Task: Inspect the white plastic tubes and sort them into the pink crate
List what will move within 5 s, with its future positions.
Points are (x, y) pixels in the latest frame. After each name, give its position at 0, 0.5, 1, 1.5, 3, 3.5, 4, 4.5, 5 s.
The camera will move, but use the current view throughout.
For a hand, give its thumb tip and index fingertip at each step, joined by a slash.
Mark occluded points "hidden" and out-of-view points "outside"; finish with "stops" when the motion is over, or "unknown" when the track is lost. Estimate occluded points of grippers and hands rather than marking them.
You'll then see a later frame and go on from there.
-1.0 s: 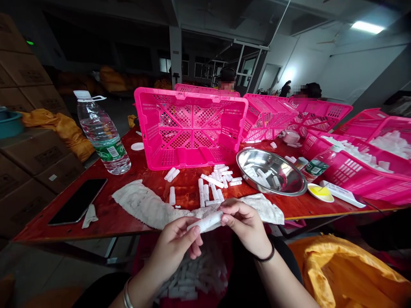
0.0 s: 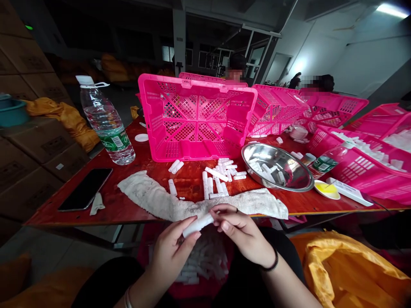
white plastic tube: (172, 187) (184, 182) (197, 202) (207, 209) hidden hidden hidden hidden hidden
white plastic tube: (173, 166) (173, 166) (173, 166) (173, 166) hidden (188, 199) (196, 205) (209, 216) (212, 222)
white plastic tube: (177, 168) (177, 168) (177, 168) (177, 168) hidden (179, 201) (176, 206) (186, 220) (188, 227)
left hand: (195, 237)/(197, 221) (181, 187)/(179, 174) (195, 208)/(196, 196) (197, 213)/(202, 200) (187, 165)/(184, 165) (182, 184)/(181, 184) (195, 208)/(188, 202) (202, 220)/(198, 222) (203, 223)/(196, 234)
right hand: (220, 225)/(211, 228) (218, 195)/(212, 191) (224, 203)/(218, 197) (221, 204)/(219, 201) (202, 197)/(202, 192) (205, 217)/(199, 210) (215, 206)/(216, 198) (227, 211)/(226, 206) (227, 216)/(220, 212)

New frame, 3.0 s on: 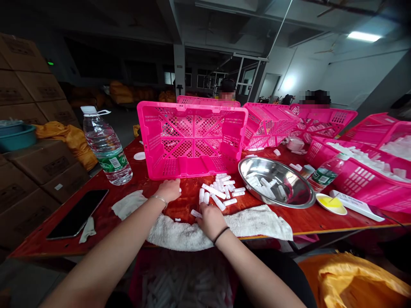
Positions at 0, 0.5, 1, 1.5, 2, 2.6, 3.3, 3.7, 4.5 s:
white plastic tube: hidden (181, 222) (188, 231) (201, 243) (204, 250) hidden hidden hidden hidden
white plastic tube: hidden (172, 225) (168, 232) (178, 248) (179, 256) (178, 271) (188, 243) (198, 252) (196, 243)
left hand: (184, 182)/(182, 182) (176, 205)/(175, 205) (188, 232)/(182, 225) (196, 246)/(192, 249) (196, 251)/(191, 263) (189, 266)/(183, 274) (186, 249)/(182, 236) (197, 261)/(197, 245) (195, 252)/(193, 236)
right hand: (199, 217)/(200, 212) (199, 243)/(192, 234) (210, 230)/(211, 220) (221, 236)/(220, 230) (221, 242)/(213, 238) (235, 204)/(228, 198) (225, 243)/(220, 233) (220, 241)/(215, 237) (217, 235)/(211, 235)

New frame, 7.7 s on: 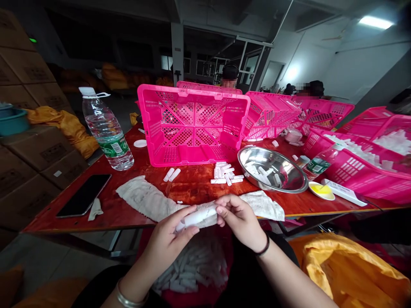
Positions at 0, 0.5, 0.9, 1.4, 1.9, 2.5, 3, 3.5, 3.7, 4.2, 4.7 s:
white plastic tube: (196, 218) (199, 221) (204, 221) (207, 223) (206, 223) (200, 233) hidden hidden hidden hidden hidden
white plastic tube: hidden hidden hidden hidden hidden hidden (176, 238) (192, 218) (188, 219) (198, 224) (199, 228)
white plastic tube insert: hidden hidden hidden hidden hidden hidden hidden (217, 204) (214, 213) hidden hidden
left hand: (193, 224)/(193, 208) (193, 227)/(194, 213) (198, 226)/(205, 234) (200, 232)/(205, 242) (199, 232)/(202, 248) (202, 243)/(204, 249) (181, 238)/(177, 222) (195, 225)/(193, 212) (188, 224)/(189, 211) (192, 232)/(196, 215) (201, 241)/(202, 220)
right hand: (219, 207)/(218, 206) (219, 213)/(217, 213) (214, 219)/(208, 200) (215, 222)/(212, 204) (214, 222)/(210, 205) (205, 222)/(194, 218) (229, 188)/(228, 181) (220, 209)/(221, 201) (218, 217)/(214, 211) (213, 217)/(212, 221) (213, 224)/(207, 215)

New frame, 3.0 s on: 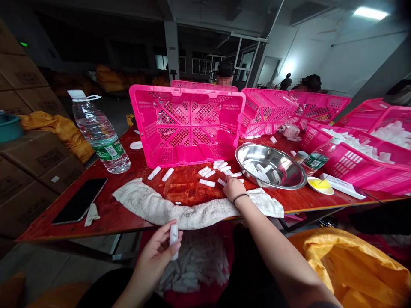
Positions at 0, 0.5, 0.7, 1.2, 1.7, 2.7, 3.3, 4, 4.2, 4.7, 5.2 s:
white plastic tube: (168, 175) (168, 175) (168, 175) (168, 175) (168, 175) (168, 175) (168, 175) (187, 181) (192, 182) (183, 205) (193, 222)
white plastic tube: (174, 240) (190, 220) (185, 222) (194, 226) (196, 230) hidden hidden hidden hidden hidden hidden
white plastic tube: (207, 182) (207, 182) (207, 182) (207, 182) (207, 182) (186, 202) (202, 221) hidden hidden hidden hidden
white plastic tube insert: hidden (214, 205) (210, 215) hidden hidden hidden hidden hidden hidden hidden hidden
white plastic tube insert: hidden (235, 181) (235, 181) (235, 181) (235, 181) (235, 181) (235, 181) (235, 179) (232, 184) (212, 191) hidden
left hand: (179, 240)/(175, 224) (192, 227)/(191, 214) (185, 227)/(186, 213) (189, 234)/(193, 217) (199, 243)/(199, 222) (188, 205)/(188, 197) (200, 225)/(204, 216) (182, 171)/(181, 163) (192, 177)/(188, 165) (183, 213)/(179, 202) (193, 228)/(194, 214)
right hand: (228, 187)/(226, 180) (217, 210)/(218, 201) (215, 219)/(211, 212) (210, 218)/(209, 222) (210, 226)/(204, 216) (214, 205)/(207, 199) (212, 211)/(209, 207) (237, 185)/(232, 183) (240, 185)/(233, 181) (216, 194)/(213, 184) (214, 212)/(206, 208)

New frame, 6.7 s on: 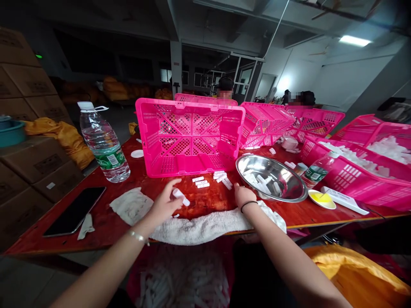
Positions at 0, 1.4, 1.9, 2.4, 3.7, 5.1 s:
white plastic tube: (180, 197) (207, 243) hidden hidden hidden hidden
white plastic tube: hidden (227, 184) (215, 187) (207, 188) (203, 241) (205, 240)
left hand: (182, 197)/(181, 182) (202, 254)/(203, 233) unknown
right hand: (239, 191)/(236, 184) (222, 233)/(221, 246) (217, 174)/(217, 172) (210, 189)/(208, 177) (216, 243)/(206, 235) (214, 233)/(216, 236)

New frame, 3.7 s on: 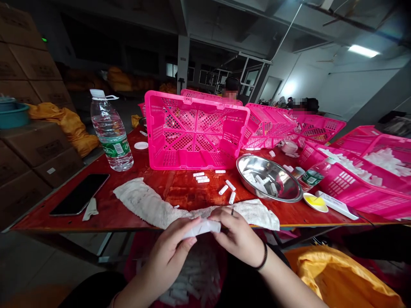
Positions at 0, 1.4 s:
right hand: (215, 230)/(207, 222) (213, 221)/(215, 224)

